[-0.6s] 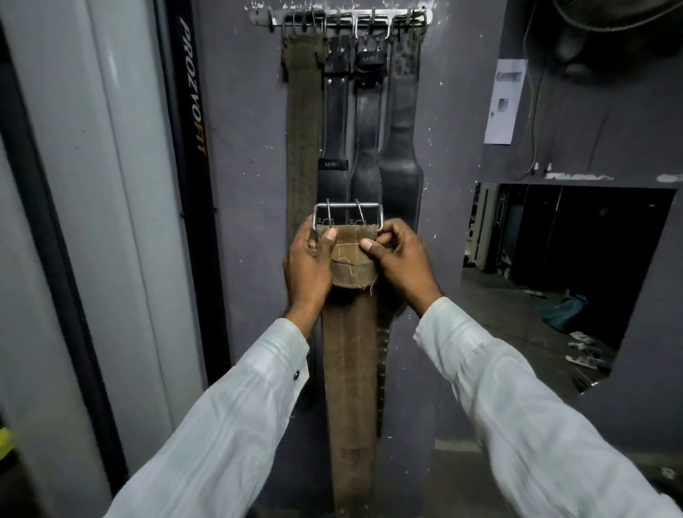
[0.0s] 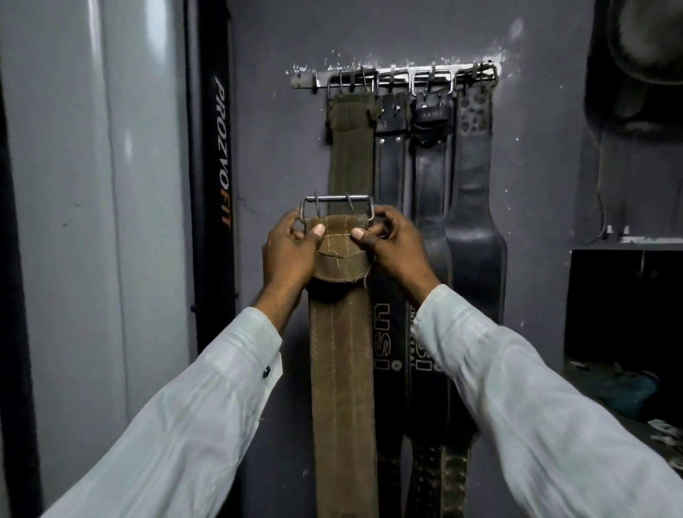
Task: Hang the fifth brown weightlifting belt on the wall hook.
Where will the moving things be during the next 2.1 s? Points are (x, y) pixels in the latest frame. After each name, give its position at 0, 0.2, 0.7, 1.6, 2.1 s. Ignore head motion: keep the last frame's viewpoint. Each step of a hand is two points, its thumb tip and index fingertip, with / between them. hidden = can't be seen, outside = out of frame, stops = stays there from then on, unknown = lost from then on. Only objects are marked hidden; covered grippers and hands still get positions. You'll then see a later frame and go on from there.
brown weightlifting belt: (344, 379) (320, 323) (318, 252) (315, 260) (312, 280)
left hand: (319, 225)/(308, 207) (301, 180)/(299, 182) (300, 104)/(298, 104) (306, 177)/(298, 163) (311, 271)/(300, 254)
right hand: (354, 233)/(361, 217) (330, 187)/(337, 175) (320, 107)/(333, 99) (326, 167)/(334, 164) (331, 274)/(337, 273)

